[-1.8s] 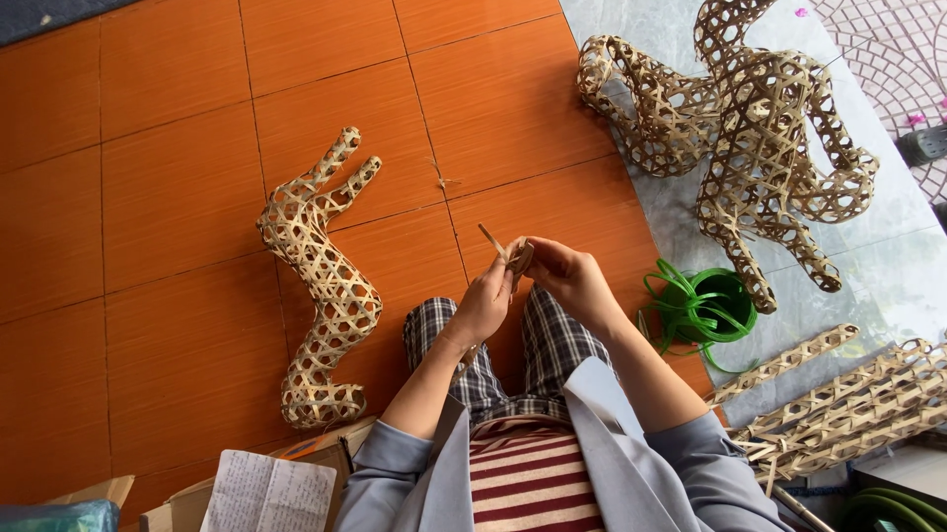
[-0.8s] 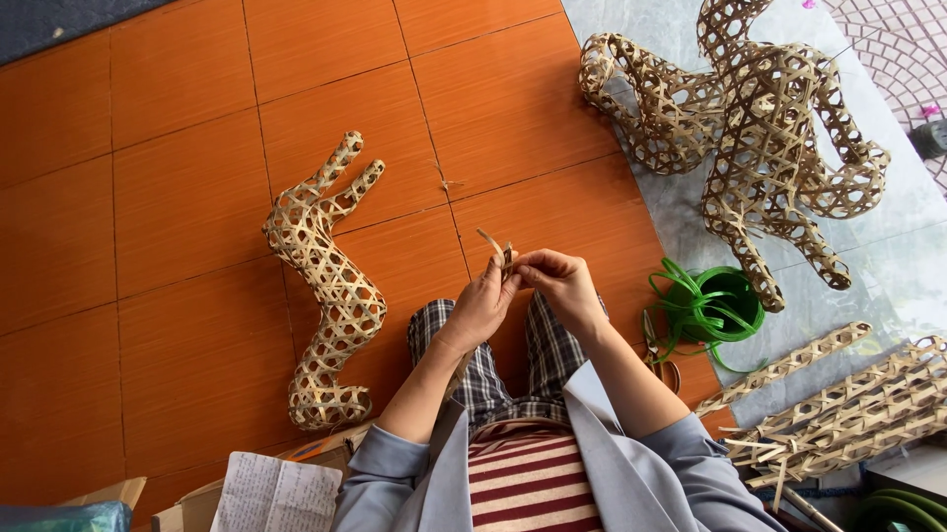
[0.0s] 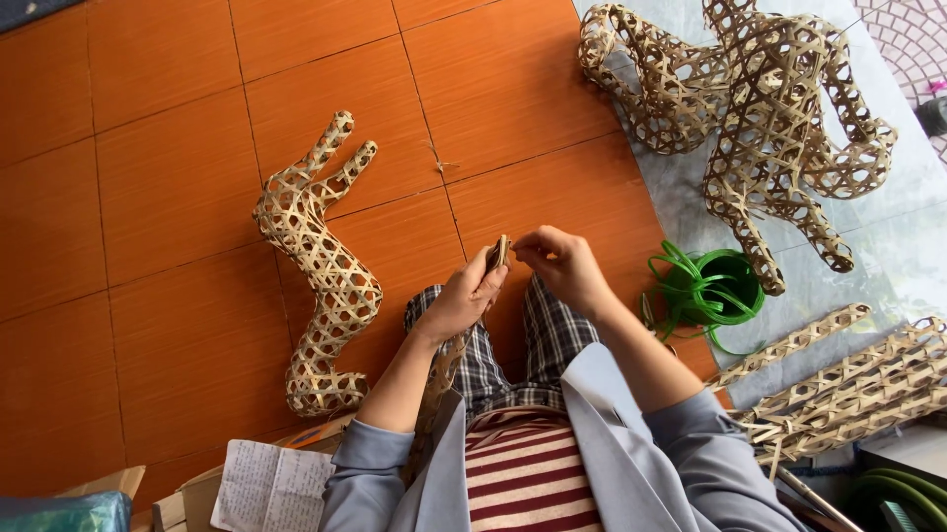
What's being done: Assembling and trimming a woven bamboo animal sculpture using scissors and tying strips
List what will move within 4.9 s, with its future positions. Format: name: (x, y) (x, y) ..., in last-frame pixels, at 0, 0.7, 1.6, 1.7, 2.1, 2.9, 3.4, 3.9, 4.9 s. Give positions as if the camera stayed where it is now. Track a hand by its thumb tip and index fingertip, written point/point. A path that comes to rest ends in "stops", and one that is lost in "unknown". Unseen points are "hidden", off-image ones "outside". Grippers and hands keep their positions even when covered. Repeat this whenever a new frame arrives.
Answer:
narrow woven bamboo leg tube: (448, 358) (444, 339) (456, 351) (458, 353) (468, 352) (505, 373) (505, 364) (501, 355) (505, 355)
left hand: (505, 268)/(508, 260) (486, 242)/(491, 244) (519, 311)/(520, 302) (520, 319)/(526, 300) (540, 301)/(541, 294) (529, 332)/(550, 349) (536, 335)/(543, 346) (526, 320)/(536, 328) (527, 323)/(537, 331)
right hand: (517, 251)/(516, 246) (487, 266)/(486, 258) (516, 294)/(499, 288) (517, 295)/(502, 291) (530, 277)/(528, 277) (556, 336)/(555, 337) (583, 324)/(576, 300) (623, 339)/(620, 313) (658, 347)/(652, 341)

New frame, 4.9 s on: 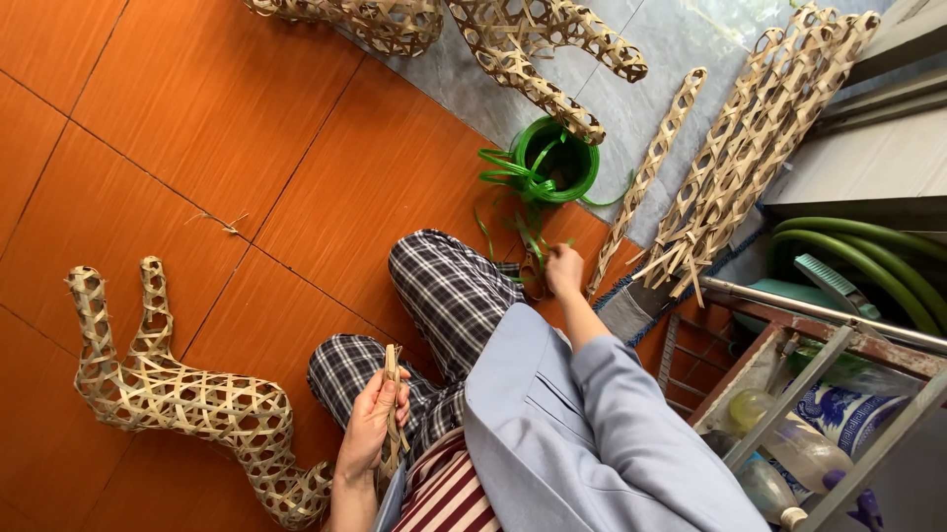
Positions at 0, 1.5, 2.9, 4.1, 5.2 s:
narrow woven bamboo leg tube: (392, 429) outside outside outside (313, 531)
green plastic tying strip: (530, 248) outside (287, 455) (294, 440) (274, 423)
left hand: (393, 381)/(410, 376) (171, 515)/(207, 455) (271, 432)/(295, 396) (296, 454)/(317, 431) (284, 408)/(312, 418)
right hand: (554, 251)/(547, 247) outside (271, 468)/(287, 464) (236, 429)/(250, 433) (302, 445)/(310, 439)

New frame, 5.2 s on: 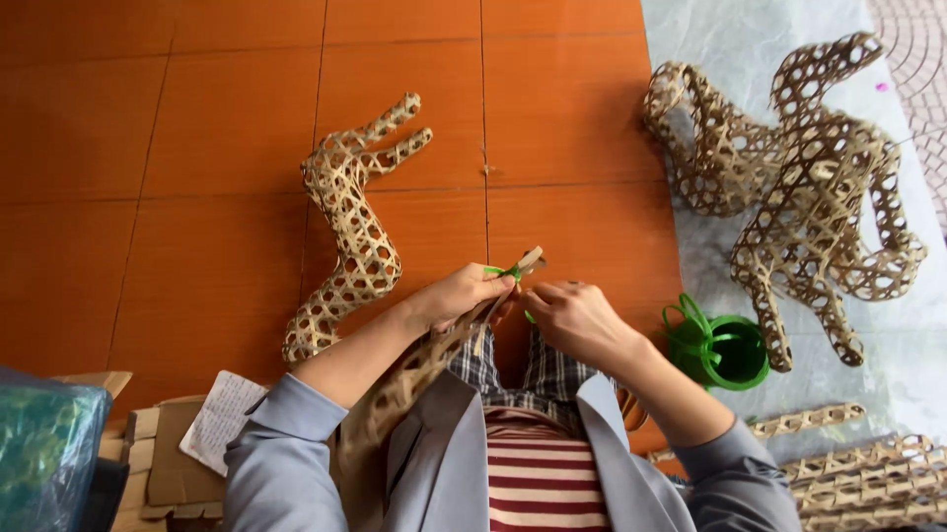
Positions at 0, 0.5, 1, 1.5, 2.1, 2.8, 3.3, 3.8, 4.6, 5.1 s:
narrow woven bamboo leg tube: (429, 359) (486, 393) (471, 370) (469, 360) (476, 353) (477, 350) (475, 348) (472, 335) (488, 344) (481, 345)
green plastic tying strip: (513, 276) (533, 316) (511, 294) (501, 318) (495, 310) (497, 301) (489, 297) (493, 286) (474, 302) (519, 271)
left hand: (517, 277)/(514, 300) (529, 318)/(538, 312) (509, 302)/(508, 299) (501, 303)/(504, 293) (493, 299)/(485, 300) (485, 292)/(483, 295) (490, 298)/(486, 297) (455, 297)/(445, 308) (488, 286)/(489, 308) (507, 311)/(502, 300)
right hand: (531, 304)/(530, 307) (538, 339)/(542, 338) (521, 330)/(518, 325) (496, 301)/(472, 275) (512, 303)/(505, 307) (507, 294)/(487, 272) (485, 300)/(490, 300) (503, 295)/(505, 293) (493, 318)/(485, 284) (489, 310)/(517, 318)

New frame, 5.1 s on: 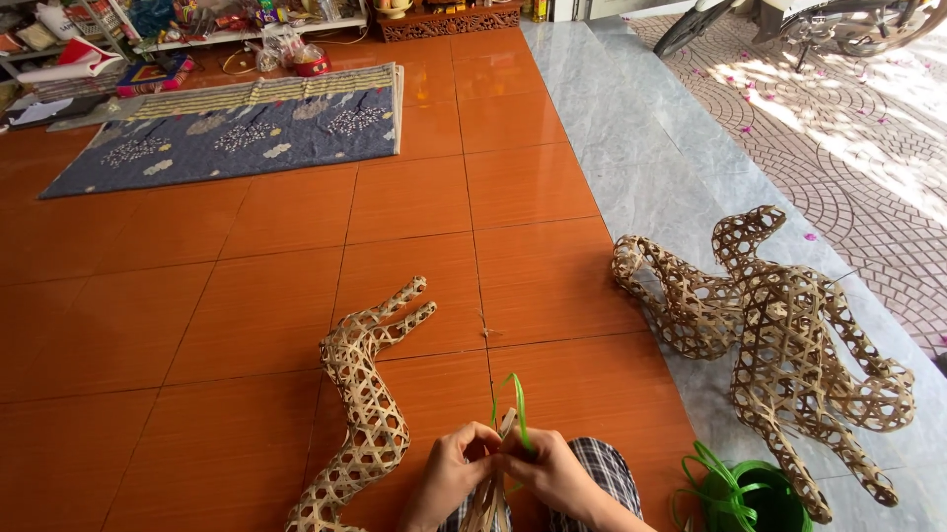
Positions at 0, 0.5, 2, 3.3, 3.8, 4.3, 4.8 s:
narrow woven bamboo leg tube: (490, 499) (482, 506) (474, 528) (425, 491) (443, 436) (488, 441) (501, 473)
green plastic tying strip: (518, 420) (514, 437) (513, 442) (465, 397) (467, 360) (486, 390) (503, 430)
scissors with yellow handles: hidden hidden outside outside (642, 520) (594, 484) (503, 417)
left hand: (511, 460)/(505, 449) (499, 457)/(500, 454) (491, 452)/(487, 458) (466, 398)/(473, 388) (484, 365)/(495, 342) (493, 395)/(505, 387) (508, 442)/(519, 432)
right hand: (494, 462)/(521, 467) (515, 446)/(492, 419) (496, 442)/(497, 455) outside unknown

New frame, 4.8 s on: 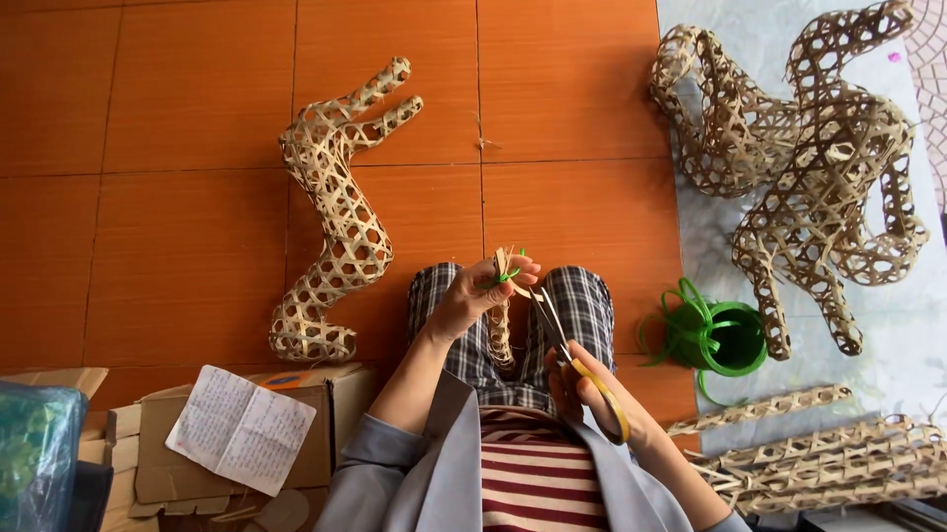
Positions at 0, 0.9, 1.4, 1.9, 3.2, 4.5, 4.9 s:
narrow woven bamboo leg tube: (500, 318) (541, 312) (551, 321) (521, 323) (567, 221) (617, 225) (623, 203)
two-legged woven bamboo animal body: (348, 222) (348, 222) (348, 222) (348, 222) (348, 222) (311, 223) (288, 221)
green plastic tying strip: (507, 273) (540, 263) (548, 264) (533, 265) (598, 220) (674, 217) (697, 150)
scissors with yellow handles: (570, 359) (628, 347) (598, 349) (637, 394) hidden hidden (631, 422)
left hand: (513, 288)/(526, 276) (552, 271)/(560, 284) (569, 280)/(568, 294) (544, 283)/(554, 261) (383, 286)/(388, 296) (326, 262)/(319, 266) (290, 267)/(287, 257)
right hand: (584, 383)/(548, 364) (578, 370)/(534, 372) (545, 351)/(536, 355) (622, 390)/(627, 397) (560, 220)/(576, 208) (628, 213)/(653, 204) (664, 168)/(675, 171)

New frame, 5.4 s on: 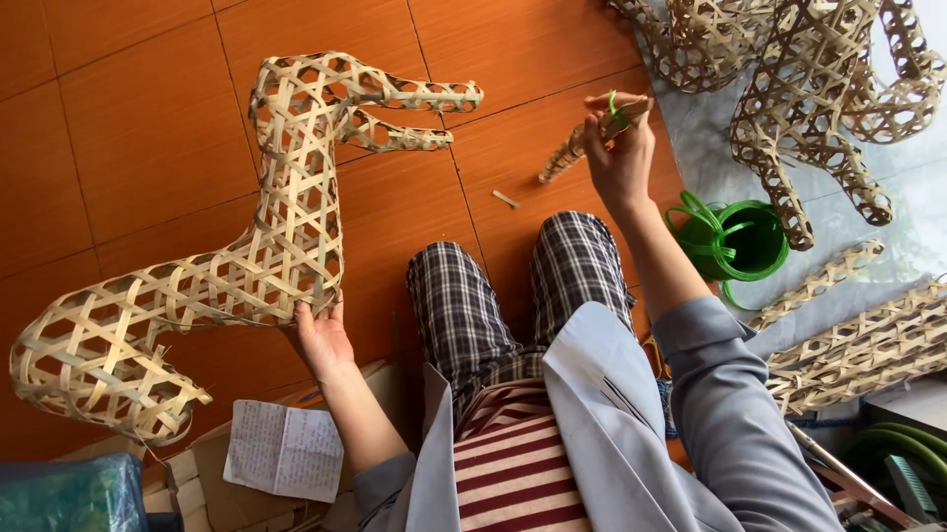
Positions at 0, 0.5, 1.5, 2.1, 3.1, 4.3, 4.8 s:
narrow woven bamboo leg tube: (583, 139) (584, 152) (547, 158) (610, 269) (497, 217) (483, 221) (495, 227)
two-legged woven bamboo animal body: (289, 254) (305, 243) (306, 193) (329, 147) (409, 165) (403, 163) (410, 175)
green plastic tying strip: (614, 111) (613, 108) (642, 51) (445, 197) (419, 180) (439, 144) (432, 156)
left hand: (299, 292)/(288, 288) (312, 284)/(304, 277) (327, 242)/(282, 235) (393, 215)/(292, 198) (445, 236)/(379, 216) (424, 211)/(352, 190) (457, 219)/(399, 204)
right hand: (591, 111)/(602, 115) (587, 120)/(584, 129) (593, 103)/(586, 82) (467, 231)/(460, 192) (474, 229)/(487, 220) (456, 222)/(451, 188) (465, 233)/(475, 200)

